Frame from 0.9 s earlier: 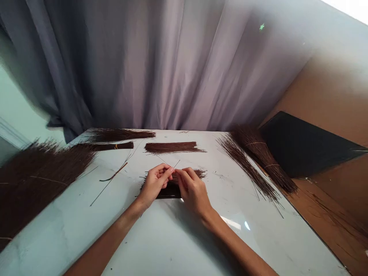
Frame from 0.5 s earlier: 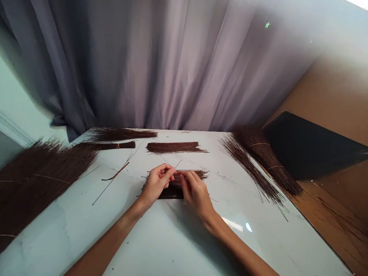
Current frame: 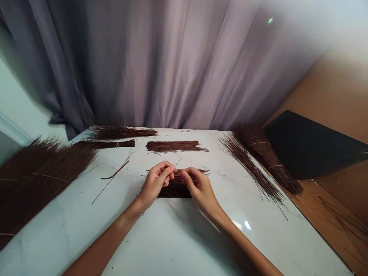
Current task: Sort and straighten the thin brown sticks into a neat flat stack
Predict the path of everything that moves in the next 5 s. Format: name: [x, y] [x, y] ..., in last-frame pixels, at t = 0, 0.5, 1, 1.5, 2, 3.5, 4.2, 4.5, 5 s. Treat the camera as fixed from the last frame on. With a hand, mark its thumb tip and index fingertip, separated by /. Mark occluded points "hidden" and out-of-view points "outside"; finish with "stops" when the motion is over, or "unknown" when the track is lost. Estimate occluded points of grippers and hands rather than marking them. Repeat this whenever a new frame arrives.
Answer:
left hand: [175, 166]/[176, 173] [181, 177]/[179, 184] [180, 176]/[178, 184] [181, 178]/[180, 186] [181, 179]/[179, 186] [182, 179]/[179, 187] [183, 179]/[180, 186] [183, 185]/[178, 189] [185, 188]/[180, 192]
right hand: [183, 172]/[180, 179] [184, 172]/[184, 179] [188, 179]/[187, 185] [188, 187]/[188, 193] [191, 191]/[190, 198] [196, 184]/[196, 189] [200, 180]/[199, 185] [207, 173]/[205, 178] [204, 171]/[201, 175]

